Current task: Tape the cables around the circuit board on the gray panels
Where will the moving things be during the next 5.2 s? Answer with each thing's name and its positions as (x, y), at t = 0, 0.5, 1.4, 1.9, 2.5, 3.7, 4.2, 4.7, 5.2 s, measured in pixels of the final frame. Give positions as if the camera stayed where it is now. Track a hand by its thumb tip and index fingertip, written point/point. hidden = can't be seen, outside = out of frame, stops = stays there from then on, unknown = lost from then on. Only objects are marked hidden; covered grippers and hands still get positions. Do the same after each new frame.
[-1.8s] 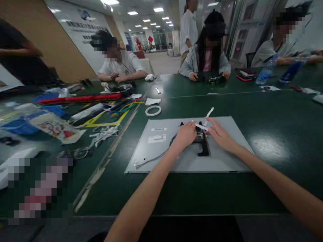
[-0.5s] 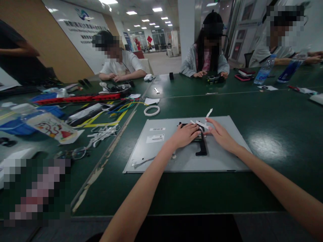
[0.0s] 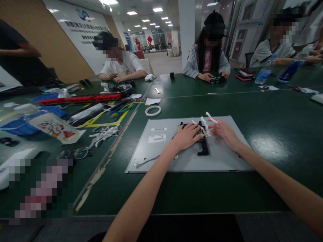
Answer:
white tape strip: (204, 131) (205, 136) (208, 145) (204, 145) stops
white tape strip: (211, 118) (209, 122) (210, 123) (203, 132) stops
left hand: (203, 136)/(203, 128) (198, 125)/(199, 130) (203, 144)/(204, 148) (202, 145)/(202, 149) (197, 147)/(200, 149) (200, 145)/(202, 143) (200, 146)/(205, 142) (198, 146)/(200, 146) (201, 146)/(197, 149)
right hand: (218, 122)/(208, 121) (215, 125)/(204, 133) (216, 125)/(208, 133) (210, 133)/(206, 142) (210, 135)/(206, 142) stops

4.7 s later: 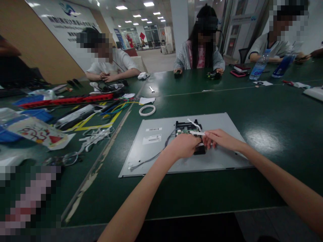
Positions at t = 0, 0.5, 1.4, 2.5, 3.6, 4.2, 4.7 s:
left hand: (194, 146)/(196, 146) (197, 145)/(193, 149) (199, 134)/(198, 141) (198, 140)/(198, 141) (194, 136)/(190, 139) (198, 135)/(198, 142) (198, 135)/(198, 141)

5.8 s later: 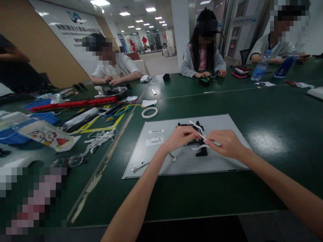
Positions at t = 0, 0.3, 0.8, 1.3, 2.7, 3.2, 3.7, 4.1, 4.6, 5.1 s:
white tape strip: (206, 138) (208, 138) (211, 128) (199, 139) (181, 133) (177, 127) (170, 132) (170, 133) (169, 133) (165, 136)
left hand: (197, 134)/(199, 139) (199, 135)/(200, 141) (196, 131)/(195, 144) (198, 133)/(193, 141) (178, 125)/(179, 128) (174, 143)/(177, 137) (167, 148)/(168, 147) (168, 148)/(172, 141) (162, 151)/(168, 142) (159, 149)/(165, 140)
right hand: (208, 144)/(207, 143) (208, 141)/(206, 138) (213, 132)/(211, 132) (209, 145)/(204, 144) (192, 143)/(185, 139) (184, 132)/(178, 128) (178, 140)/(172, 135) (178, 141)/(172, 136) (176, 142)/(171, 136) (172, 144)/(167, 140)

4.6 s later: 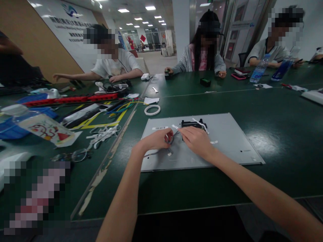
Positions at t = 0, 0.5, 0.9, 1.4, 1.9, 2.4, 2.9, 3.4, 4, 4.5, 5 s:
white tape strip: (176, 128) (171, 131) (169, 135) (167, 137) (168, 140) (169, 140) (169, 141) (170, 142) (169, 141) stops
left hand: (168, 146)/(173, 137) (164, 143)/(170, 135) (164, 143)/(168, 136) (164, 144)/(168, 136) (166, 137)/(168, 139) (168, 137)/(168, 138) (168, 137)/(168, 137) (169, 138)/(167, 136) (166, 136)/(167, 136) (162, 129)/(164, 127) (162, 130)/(164, 129)
right hand: (183, 136)/(177, 131) (179, 138)/(173, 134) (176, 142)/(171, 139) (173, 145)/(170, 143) (173, 147)/(172, 147) (171, 159)/(170, 151) (173, 160)/(172, 154) (174, 158)/(174, 157) (172, 173)/(165, 163) (177, 178)/(165, 164) (184, 159)/(175, 150)

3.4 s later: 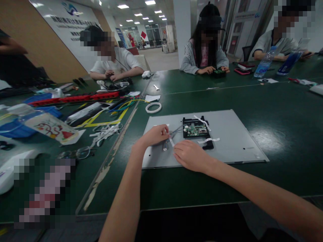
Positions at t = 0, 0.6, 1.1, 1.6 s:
left hand: (170, 136)/(168, 134) (167, 134)/(168, 133) (162, 126)/(165, 125) (162, 127)/(164, 126)
right hand: (175, 156)/(175, 155) (173, 170)/(166, 161) (178, 176)/(166, 162) (184, 157)/(176, 147)

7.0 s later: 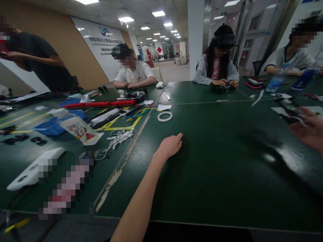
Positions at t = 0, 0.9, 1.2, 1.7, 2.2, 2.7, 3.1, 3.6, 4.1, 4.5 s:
circuit board on black bracket with cables: (292, 111) (215, 136) (215, 138) (210, 144) (207, 144) (208, 145) (208, 145) (210, 148) (211, 148) hidden
white tape strip: (258, 98) (189, 141) (191, 143) (184, 143) (180, 144) stops
left hand: (181, 143)/(182, 137) (187, 135)/(189, 137) (188, 138)/(189, 140) (182, 139)/(182, 139) (179, 137)/(178, 135) (201, 143)/(203, 136) (207, 152)/(209, 141) (208, 155)/(211, 144) (208, 155)/(212, 144) unknown
right hand: (288, 122)/(289, 115) (227, 145)/(222, 137) (227, 147)/(222, 138) (223, 149)/(217, 143) (229, 144)/(223, 140) (229, 144)/(224, 137) (219, 137)/(216, 132) (215, 134)/(213, 132) (220, 134)/(217, 132) (229, 141)/(228, 143)

